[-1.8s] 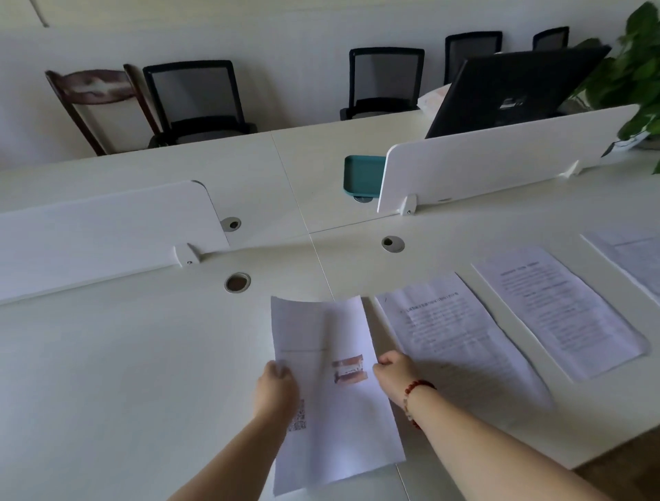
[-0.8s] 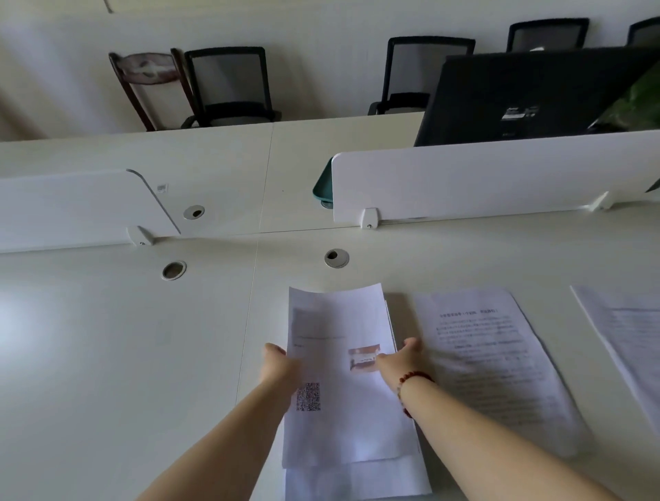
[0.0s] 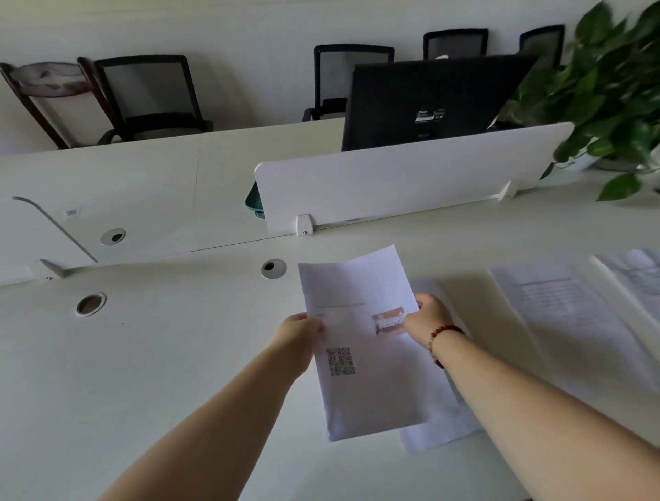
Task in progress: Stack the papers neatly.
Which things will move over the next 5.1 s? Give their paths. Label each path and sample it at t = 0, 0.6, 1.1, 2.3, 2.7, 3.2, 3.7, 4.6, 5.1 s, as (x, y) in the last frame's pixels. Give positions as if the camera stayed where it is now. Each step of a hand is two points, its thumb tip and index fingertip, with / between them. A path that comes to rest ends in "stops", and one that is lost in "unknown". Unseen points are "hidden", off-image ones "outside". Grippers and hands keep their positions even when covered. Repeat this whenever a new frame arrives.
paper with QR code and photo: (369, 343) (418, 345) (406, 340) (380, 309) (400, 312) (529, 320) (593, 321) outside outside
left hand: (318, 339)/(330, 328) (380, 331)/(364, 333) (364, 341)/(345, 334) (343, 314)/(344, 310) (369, 306)/(372, 312) (498, 308)/(494, 303) (547, 317)/(543, 318) (632, 281)/(623, 273) (652, 281)/(639, 281)
right hand: (409, 316)/(404, 309) (450, 329)/(457, 324) (443, 326)/(439, 324) (432, 297)/(422, 280) (455, 293)/(449, 287) (582, 298)/(575, 291) (631, 307)/(622, 304) outside outside

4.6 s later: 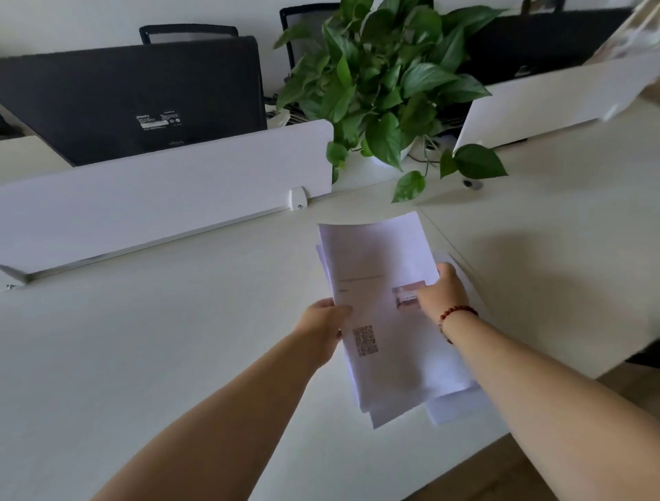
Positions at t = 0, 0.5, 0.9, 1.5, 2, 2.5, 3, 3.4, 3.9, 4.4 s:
paper with QR code and photo: (392, 313) (438, 327) (426, 324) (322, 277) (253, 311) (227, 322) outside outside outside outside
left hand: (351, 316)/(352, 305) (394, 306)/(394, 303) (388, 310)/(383, 296) (297, 287)/(299, 276) (229, 344)/(221, 328) (199, 346)/(200, 349) outside outside outside unknown
right hand: (423, 286)/(425, 273) (472, 302)/(473, 298) (455, 301)/(467, 290) (365, 269)/(358, 261) (311, 312)/(298, 298) (276, 333)/(247, 322) (32, 438)/(3, 436) outside outside outside

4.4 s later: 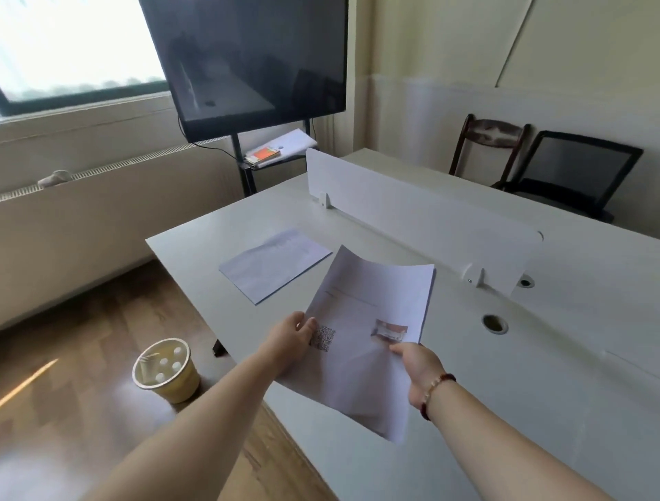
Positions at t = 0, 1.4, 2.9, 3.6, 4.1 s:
paper with QR code and photo: (361, 339) (269, 258) (286, 210) (283, 212) (292, 210)
left hand: (313, 319)/(308, 332) (249, 247)/(249, 249) (261, 209)/(274, 205) (272, 208)/(276, 205) (274, 215)/(274, 219)
right hand: (387, 348)/(379, 345) (291, 272)/(288, 269) (294, 230)/(303, 216) (292, 222)/(296, 218) (294, 229)/(290, 222)

